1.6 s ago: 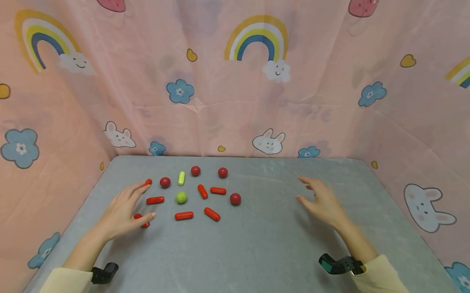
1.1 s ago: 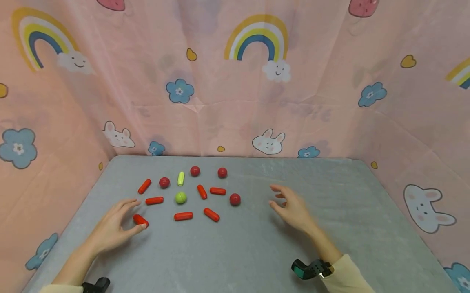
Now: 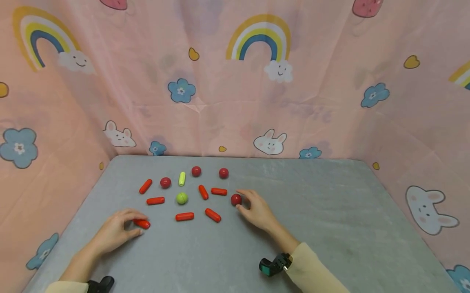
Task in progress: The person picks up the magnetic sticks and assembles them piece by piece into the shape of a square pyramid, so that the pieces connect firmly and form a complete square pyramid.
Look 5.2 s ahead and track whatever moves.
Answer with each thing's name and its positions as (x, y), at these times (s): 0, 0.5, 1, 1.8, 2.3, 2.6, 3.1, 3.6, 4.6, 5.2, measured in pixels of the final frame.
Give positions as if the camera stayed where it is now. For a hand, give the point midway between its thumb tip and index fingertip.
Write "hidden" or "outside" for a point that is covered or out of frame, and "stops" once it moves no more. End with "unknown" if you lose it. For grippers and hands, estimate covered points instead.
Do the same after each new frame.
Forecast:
red magnetic stick: (142, 223) (142, 224) (145, 223) (182, 214) (210, 209) (221, 208) (233, 206) (238, 208) (246, 212) (250, 211)
red magnetic ball: (236, 199) (236, 199) (237, 199) (240, 202) (243, 204) (246, 205) (251, 206) (252, 208) (260, 211) (264, 211)
left hand: (153, 224) (153, 225) (157, 223) (193, 215) (221, 210) (231, 208) (242, 206) (246, 207) (211, 194) (195, 198)
right hand: (243, 198) (241, 198) (242, 198) (245, 201) (248, 204) (252, 205) (256, 205) (256, 207) (265, 210) (269, 210)

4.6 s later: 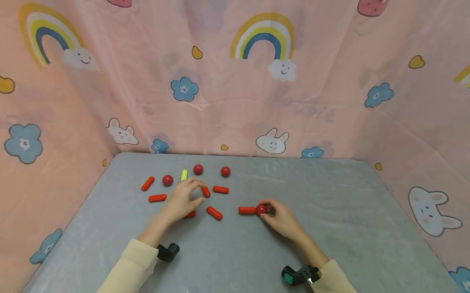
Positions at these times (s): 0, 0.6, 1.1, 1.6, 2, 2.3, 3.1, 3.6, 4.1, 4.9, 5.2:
red magnetic stick: (248, 211) (252, 210) (251, 209) (250, 210) (249, 209) (248, 209) (247, 209) (247, 210) (248, 215) (253, 213) (260, 214)
red magnetic ball: (261, 210) (266, 210) (265, 209) (265, 210) (263, 209) (263, 209) (262, 208) (263, 211) (262, 215) (261, 222) (268, 229)
green magnetic ball: (184, 196) (184, 196) (184, 197) (189, 195) (211, 195) (223, 200) (234, 207) (234, 207) (238, 208) (245, 204) (252, 202)
left hand: (213, 193) (197, 196) (194, 197) (202, 195) (221, 196) (232, 200) (243, 206) (243, 206) (247, 207) (239, 202) (233, 203)
right hand: (266, 209) (270, 209) (270, 209) (269, 209) (268, 208) (268, 208) (267, 207) (261, 207) (253, 211) (258, 211) (264, 211)

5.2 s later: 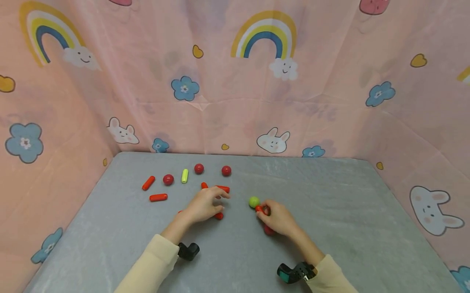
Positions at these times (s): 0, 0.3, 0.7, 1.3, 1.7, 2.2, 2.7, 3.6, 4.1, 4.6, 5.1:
red magnetic ball: (269, 229) (271, 229) (272, 229) (270, 230) (266, 231) (263, 233) (259, 234) stops
green magnetic ball: (253, 202) (260, 201) (267, 200) (266, 201) (263, 202) (259, 204) (254, 204) stops
red magnetic stick: (217, 215) (217, 215) (215, 212) (217, 212) (224, 208) (235, 204) (241, 203) stops
left hand: (234, 202) (230, 207) (228, 212) (229, 212) (236, 207) (247, 204) (251, 202) (250, 203) (251, 202) (241, 183) (237, 172)
right hand: (265, 210) (270, 210) (275, 211) (274, 211) (270, 212) (266, 214) (262, 215) (262, 201) stops

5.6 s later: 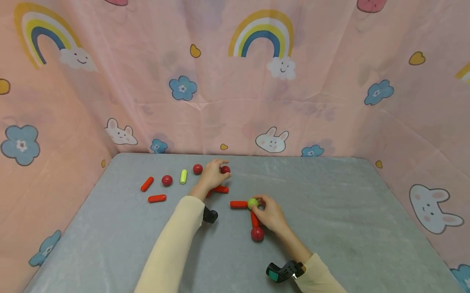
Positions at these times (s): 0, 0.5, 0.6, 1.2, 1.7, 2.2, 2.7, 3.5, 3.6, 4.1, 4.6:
green magnetic ball: (253, 203) (252, 204) (252, 204) (253, 204) (253, 203) (254, 204) (253, 203) (254, 204) (255, 204) (263, 205) (264, 208)
red magnetic stick: (239, 204) (238, 205) (238, 205) (239, 204) (239, 204) (239, 205) (239, 204) (240, 205) (240, 205) (249, 203) (251, 202)
red magnetic ball: (225, 171) (225, 172) (225, 172) (226, 172) (227, 177) (225, 189) (222, 201) (226, 205) (226, 205) (235, 200) (239, 196)
left hand: (237, 168) (236, 171) (235, 171) (236, 171) (238, 176) (235, 187) (232, 200) (236, 203) (237, 203) (238, 204) (252, 226)
right hand: (259, 202) (259, 202) (259, 202) (259, 202) (258, 202) (259, 202) (259, 202) (260, 201) (260, 201) (267, 202) (269, 206)

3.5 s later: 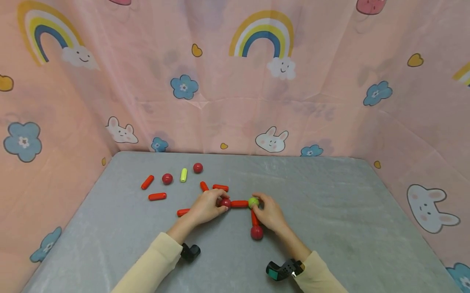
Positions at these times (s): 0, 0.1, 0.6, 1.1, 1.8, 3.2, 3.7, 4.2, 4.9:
red magnetic stick: (255, 218) (256, 218) (260, 219) (258, 220) (252, 222) (245, 224) stops
red magnetic ball: (256, 232) (257, 233) (258, 233) (250, 232) (241, 230) (230, 224) stops
green magnetic ball: (253, 203) (254, 203) (262, 204) (264, 207) (262, 213) (260, 225) stops
red magnetic stick: (239, 203) (240, 203) (249, 202) (251, 200) (251, 202) (258, 209) stops
red magnetic ball: (225, 203) (226, 203) (235, 198) (239, 195) (242, 194) (255, 198) stops
left hand: (236, 202) (236, 202) (238, 203) (252, 224) (253, 228) (241, 217) (240, 188) (236, 186) (232, 187)
right hand: (259, 200) (259, 200) (266, 201) (268, 204) (267, 205) (263, 210) stops

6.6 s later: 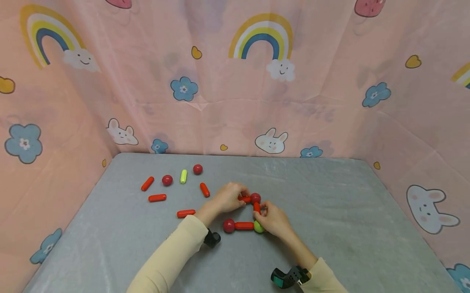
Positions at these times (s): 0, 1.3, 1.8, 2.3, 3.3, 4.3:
left hand: (254, 199) (252, 198) (252, 198) (242, 189) (183, 171) (178, 178)
right hand: (264, 211) (263, 196) stops

